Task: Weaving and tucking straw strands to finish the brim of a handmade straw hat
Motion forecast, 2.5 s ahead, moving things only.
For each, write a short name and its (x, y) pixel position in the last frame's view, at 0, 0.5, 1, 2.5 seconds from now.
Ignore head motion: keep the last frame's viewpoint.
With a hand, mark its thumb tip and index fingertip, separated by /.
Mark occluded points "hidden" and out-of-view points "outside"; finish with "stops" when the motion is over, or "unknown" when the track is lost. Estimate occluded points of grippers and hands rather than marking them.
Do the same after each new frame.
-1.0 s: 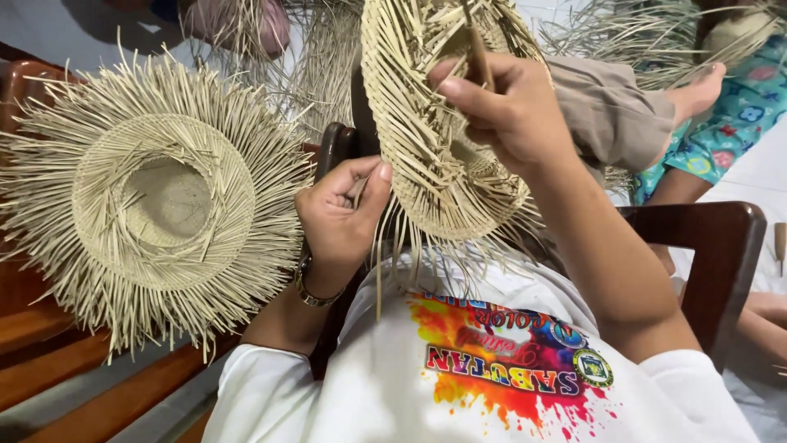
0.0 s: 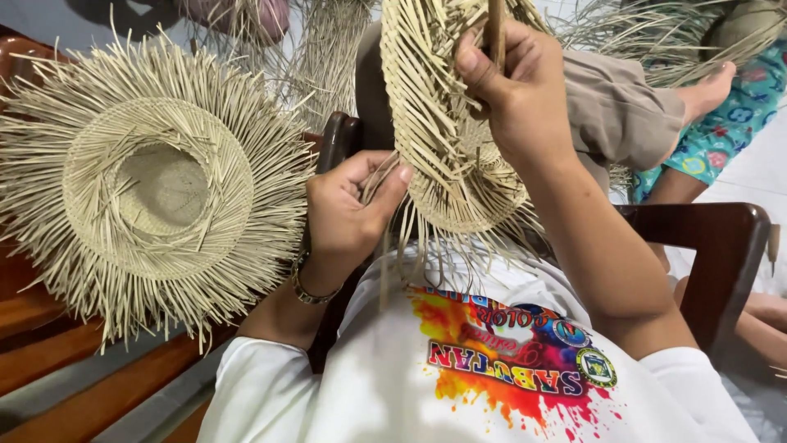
partly woven straw hat: (465, 111) (472, 99) (471, 96) (465, 96)
wooden-handled weaving tool: (496, 31) (487, 92) (481, 141) hidden
right hand: (451, 53)/(464, 67) (426, 172)/(440, 165) (437, 160)/(451, 146) (479, 208)/(462, 186)

